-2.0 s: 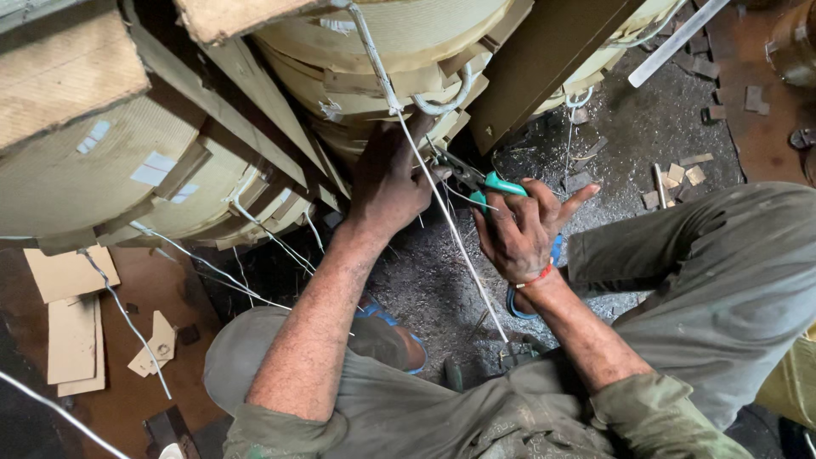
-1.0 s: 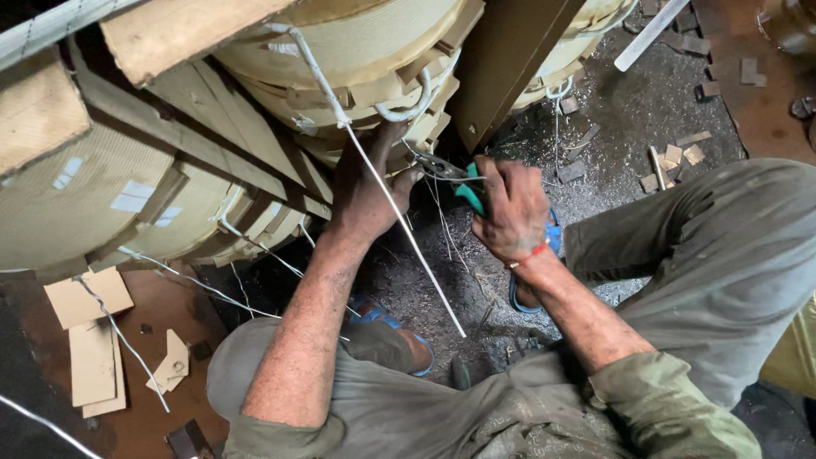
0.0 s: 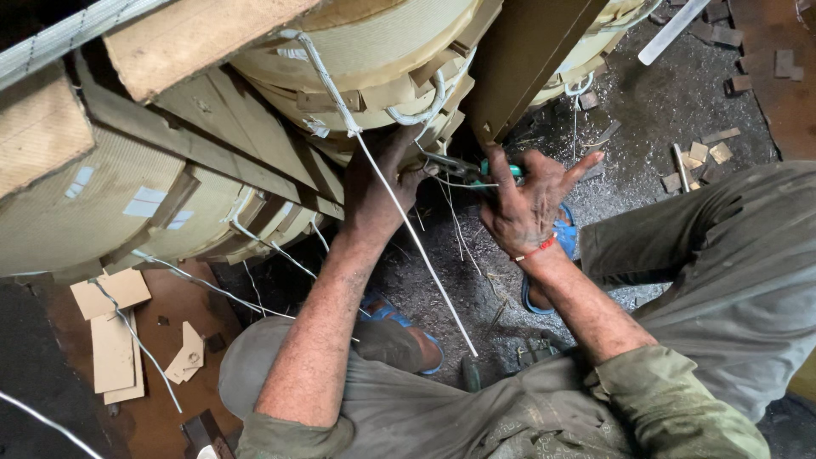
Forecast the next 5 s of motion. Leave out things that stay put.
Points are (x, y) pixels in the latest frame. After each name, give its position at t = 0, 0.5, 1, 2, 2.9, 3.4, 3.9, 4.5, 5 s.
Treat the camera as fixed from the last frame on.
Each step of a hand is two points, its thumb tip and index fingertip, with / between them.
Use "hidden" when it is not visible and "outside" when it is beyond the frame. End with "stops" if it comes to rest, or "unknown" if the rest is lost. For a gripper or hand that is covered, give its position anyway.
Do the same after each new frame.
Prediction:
teal-handled pliers: (477, 172) (465, 183) (451, 209) (520, 191) (481, 152) (468, 143) (455, 146) (455, 158) (474, 179)
left hand: (425, 171)/(421, 124) (426, 182)/(421, 118) (408, 200)/(416, 119) (416, 169)/(408, 144) (427, 169)/(418, 168) (434, 174)/(437, 168) (440, 177)/(443, 184) (434, 179)/(435, 176) (431, 206)/(417, 191)
right hand: (484, 200)/(492, 147) (482, 209)/(484, 164) (478, 252)/(435, 233) (529, 216)/(517, 167) (500, 178)/(492, 157) (476, 169)/(465, 141) (468, 169)/(445, 142) (491, 176)/(458, 149) (480, 202)/(479, 173)

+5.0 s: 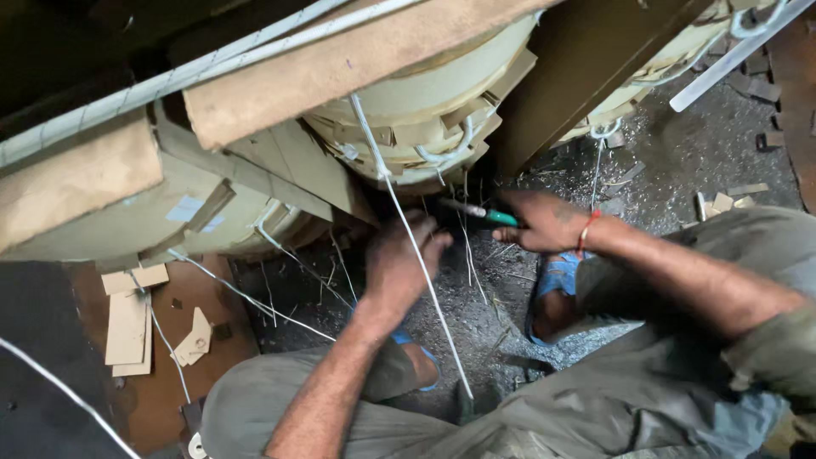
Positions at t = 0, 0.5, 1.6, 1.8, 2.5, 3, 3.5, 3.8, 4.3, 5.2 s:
teal-handled pliers: (491, 215) (498, 199) (497, 201) (495, 198) outside outside stops
long white insulating sleeving: (293, 43) (293, 43) (293, 43) (293, 43) (293, 43) hidden hidden hidden hidden (2, 161)
thin wire lead: hidden (464, 253) (464, 253) (464, 253) (464, 253) (464, 253) (454, 207) (461, 217) (462, 231) (503, 270)
left hand: (447, 238)/(435, 222) (427, 205)/(439, 156) (446, 199)/(452, 168) (438, 193)/(446, 164) (426, 178)/(429, 150) (393, 226)/(383, 221) (421, 225)/(413, 214) (422, 227)/(417, 216) (423, 236)/(427, 234) (381, 101)/outside
right hand: (494, 239)/(496, 210) (496, 226)/(508, 221) (504, 226)/(510, 217) (508, 224)/(517, 216) outside (594, 320)/(606, 268) (449, 231)/(446, 218) (468, 230)/(462, 225) (475, 252)/(484, 232) (514, 301)/(506, 267)

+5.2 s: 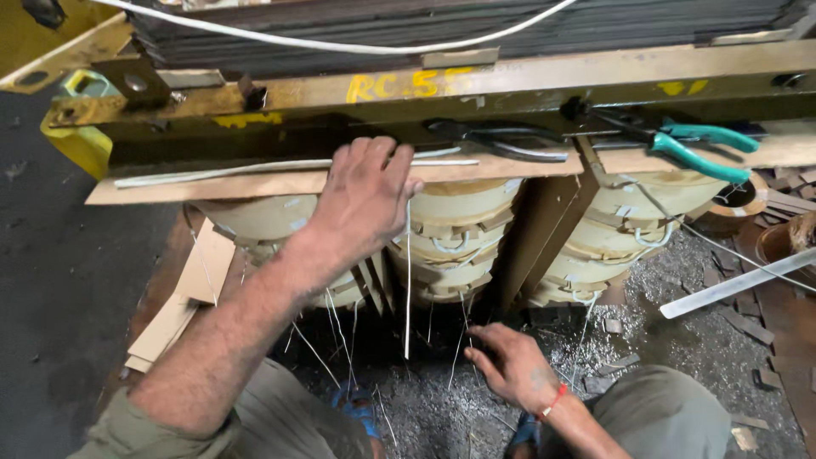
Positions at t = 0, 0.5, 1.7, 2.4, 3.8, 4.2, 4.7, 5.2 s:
black cutting pliers: (497, 138) (497, 138) (497, 138) (497, 138) (497, 138) (497, 138) (497, 138) (493, 252)
long white insulating sleeving: (300, 167) (342, 231) (392, 413) (406, 421) (424, 432) (424, 424) (426, 412) (415, 395)
left hand: (418, 179)/(409, 144) (426, 228)/(443, 220) (416, 387)/(415, 347) (435, 404)/(439, 386) (430, 404)/(451, 419) (434, 406)/(448, 416) (428, 405)/(439, 410) (425, 366)/(431, 369)
right hand: (470, 354)/(472, 332) (489, 345)/(490, 322) (381, 434)/(366, 417) (455, 381)/(450, 368) (490, 345)/(478, 347) (485, 340)/(474, 345) (474, 327)/(470, 314) unknown

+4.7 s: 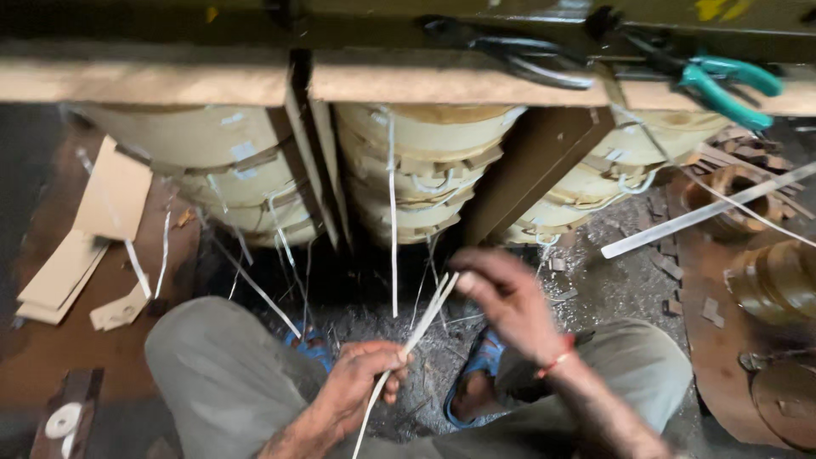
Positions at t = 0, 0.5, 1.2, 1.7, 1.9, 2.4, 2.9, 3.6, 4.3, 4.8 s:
black cutting pliers: (507, 50) (479, 216) (462, 321) (434, 315) (433, 314) (440, 326) (445, 331) stops
long white insulating sleeving: (398, 360) (380, 338) (379, 357) (380, 368) (380, 368) (388, 342) (401, 341) (402, 346) stops
left hand: (400, 352)/(411, 356) (395, 308)/(401, 310) (400, 302)/(405, 299) (404, 303)/(409, 301) (405, 303)/(409, 301) (405, 316)/(412, 293) (410, 328)/(425, 312) (411, 337)/(427, 314) stops

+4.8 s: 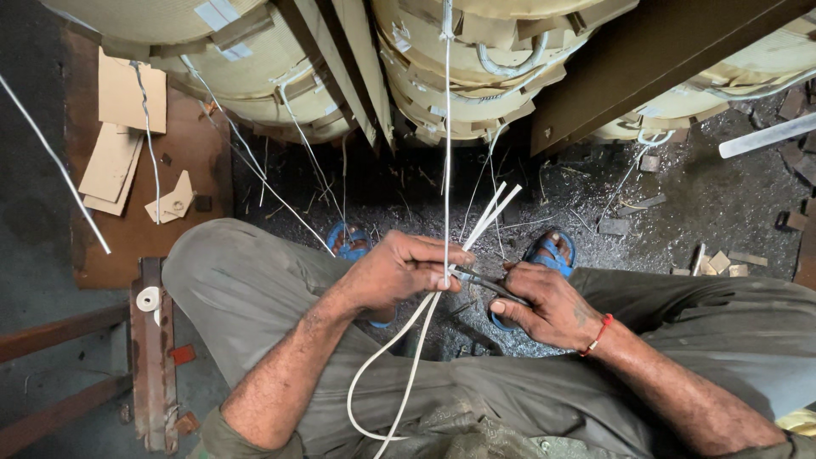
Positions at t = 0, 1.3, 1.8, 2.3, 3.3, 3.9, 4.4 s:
black cutting pliers: (487, 284) (485, 294) (540, 228) (508, 239) hidden hidden hidden
long white insulating sleeving: (433, 296) (444, 318) hidden outside hidden hidden hidden
short white sleeve pieces: hidden hidden hidden hidden (401, 284) (447, 264) (444, 279)
thin wire lead: (495, 210) (495, 210) (495, 210) (495, 210) (495, 210) (477, 196) (477, 200)
left hand: (447, 283)/(466, 259) (464, 308)/(486, 276) unknown
right hand: (494, 310)/(524, 306) (490, 317)/(503, 296) (532, 256)/(525, 241) (511, 248)/(509, 220) (577, 146)/(591, 122) (484, 208)/(475, 209) (478, 209)/(477, 214)

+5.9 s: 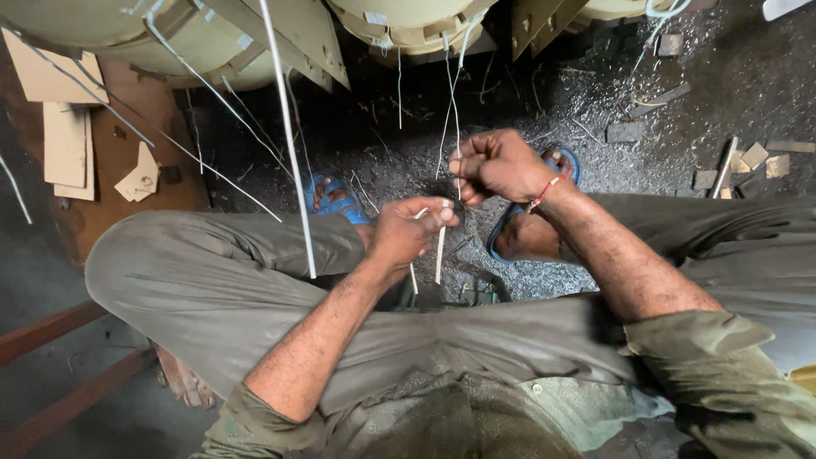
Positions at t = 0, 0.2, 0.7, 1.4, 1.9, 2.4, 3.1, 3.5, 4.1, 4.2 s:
short white sleeve pieces: (440, 249) (436, 248) (436, 243) (463, 218) (463, 164) (460, 167) (460, 175) (464, 163) (454, 151) (448, 154)
thin wire lead: (458, 143) (456, 142) (450, 146) (458, 131) (452, 86) (452, 77) (447, 85) hidden hidden hidden
left hand: (448, 213)/(451, 208) (455, 218)/(453, 209) (450, 211)/(449, 209) (457, 184)/(466, 182) (469, 121)/(457, 114) (463, 124)/(470, 125) (444, 99)/(451, 110) (444, 95)/(453, 99) (439, 97)/(449, 100) (436, 93)/(449, 95)
right hand: (455, 162)/(457, 168) (454, 166)/(452, 167) (446, 171)/(449, 177) (456, 138)/(462, 136) (449, 44)/(451, 48) (445, 29)/(446, 36) (437, 55)/(450, 61) (428, 62)/(429, 59) (434, 62)/(447, 67) (438, 69)/(451, 72)

